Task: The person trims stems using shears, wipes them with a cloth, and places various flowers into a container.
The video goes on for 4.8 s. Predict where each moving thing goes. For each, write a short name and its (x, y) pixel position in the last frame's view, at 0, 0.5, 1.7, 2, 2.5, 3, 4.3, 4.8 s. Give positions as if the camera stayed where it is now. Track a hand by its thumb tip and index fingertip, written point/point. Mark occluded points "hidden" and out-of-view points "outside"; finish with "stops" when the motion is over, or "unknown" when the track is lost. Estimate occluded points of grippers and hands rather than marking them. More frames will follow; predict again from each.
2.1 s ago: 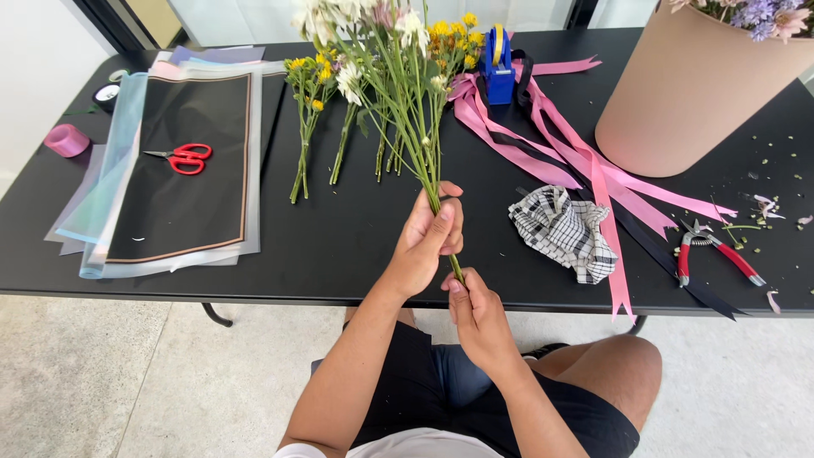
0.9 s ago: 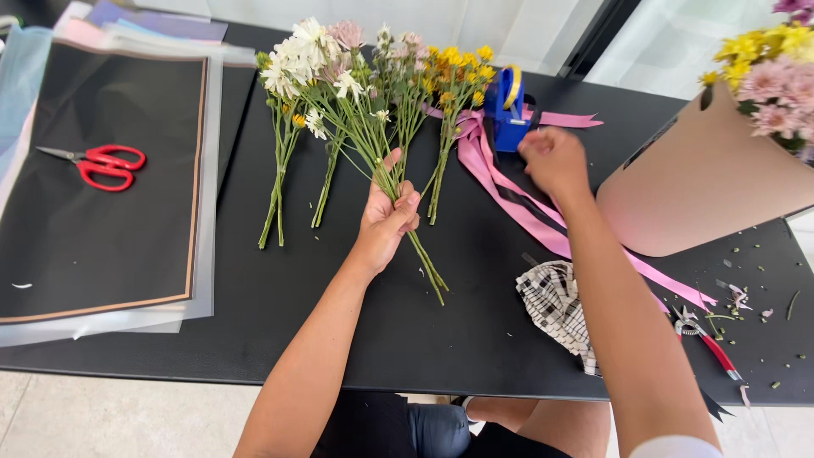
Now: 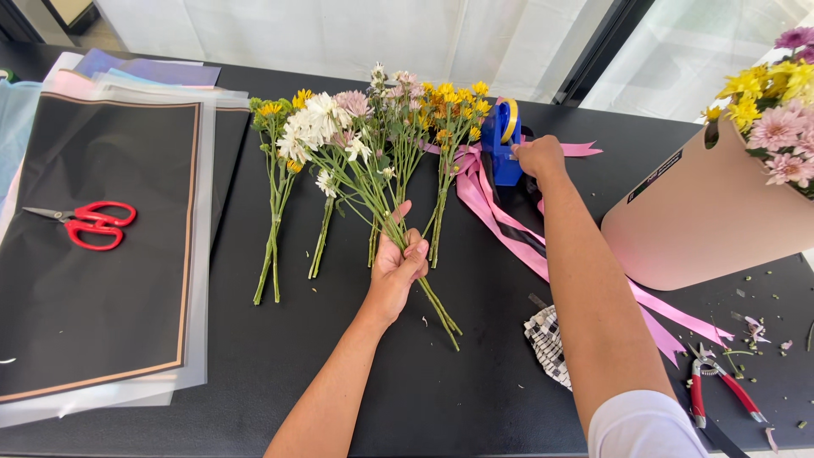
bunch of white, pink and green flowers: (368, 188) (369, 192) (369, 195) (372, 196) (478, 235) (545, 269) (566, 267) (560, 273)
strip of clear tape: hidden (519, 158) (529, 195) (538, 194) (476, 337) (540, 388) (569, 391) (571, 400)
left hand: (424, 244)/(411, 204) (425, 244)/(411, 205) (424, 250)/(410, 211) (426, 252)/(414, 213) (447, 297)/(467, 252) (523, 334)/(544, 292) (551, 356)/(558, 299) (547, 354)/(538, 297)
right hand: (515, 147)/(523, 154) (529, 137)/(527, 143) (528, 200)/(527, 197) (537, 200)/(535, 194) (501, 358)/(504, 357) (543, 405)/(551, 397) (590, 397)/(602, 398) (599, 402)/(617, 399)

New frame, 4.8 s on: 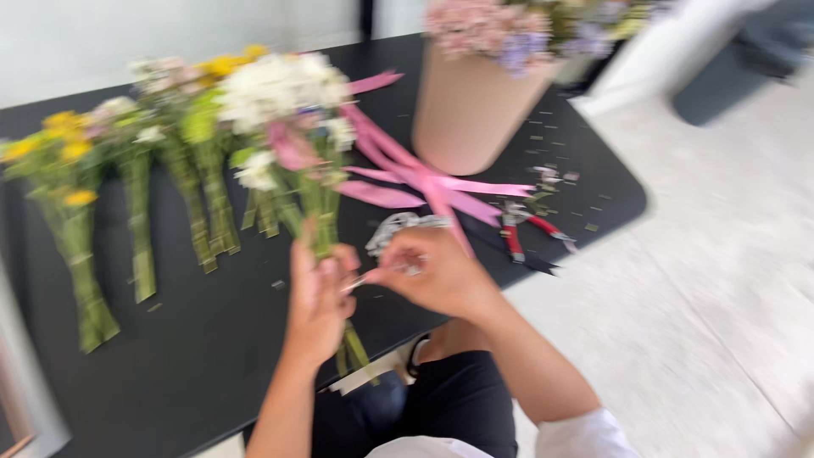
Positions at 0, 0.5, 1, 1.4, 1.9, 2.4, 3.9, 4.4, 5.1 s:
bunch of white, pink and green flowers: (313, 191) (323, 174) (330, 176) (349, 168) (367, 171) (410, 165) (446, 179) (559, 180) (535, 168)
strip of clear tape: (354, 285) (376, 299) (382, 294) (383, 288) (374, 264) hidden hidden hidden hidden
left hand: (325, 259)/(312, 218) (344, 259)/(331, 214) (346, 255)/(338, 211) (355, 253)/(352, 210) (375, 287)/(357, 201) (383, 264)/(383, 217) (411, 291)/(384, 310) (440, 265)/(441, 257) (467, 282)/(465, 302)
right hand: (367, 275)/(380, 267) (377, 287)/(380, 281) (390, 294)/(391, 292) (395, 285)/(394, 277) (373, 266)/(379, 262) (381, 265)/(388, 264) (413, 290)/(424, 287) (456, 257)/(464, 257) (470, 266)/(480, 269)

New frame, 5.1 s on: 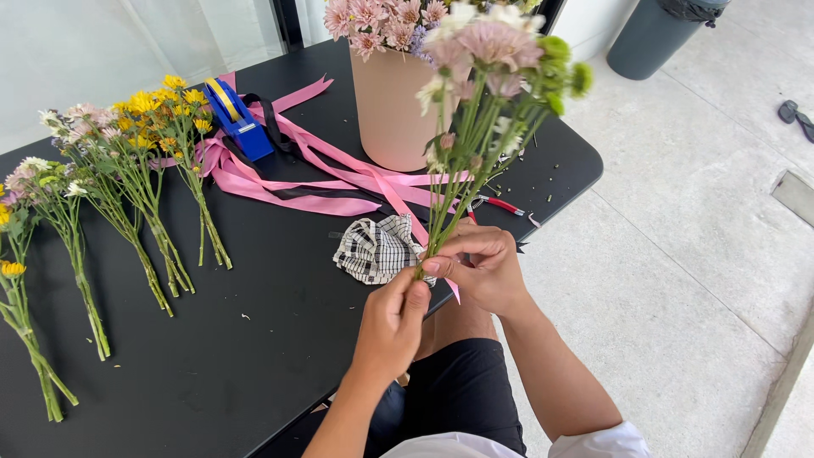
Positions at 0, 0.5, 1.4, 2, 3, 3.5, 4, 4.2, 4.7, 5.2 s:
bunch of white, pink and green flowers: (468, 159) (471, 174) (404, 173) (379, 185) (325, 271) (226, 332) (209, 336) (194, 298) (160, 139) (178, 149)
left hand: (423, 282)/(428, 301) (403, 291)/(425, 319) (383, 293)/(398, 320) (361, 319)/(386, 328) (325, 450)/outside outside outside outside/(259, 451) (187, 268)/(189, 252) (230, 232)/(191, 218)
right hand: (423, 265)/(434, 266) (424, 273)/(422, 269) (391, 270)/(386, 265) (362, 296)/(371, 285) (331, 389)/(335, 401) outside (256, 440)/(278, 451) (245, 399)/(267, 415) (190, 199)/(195, 204) (197, 201)/(203, 203)

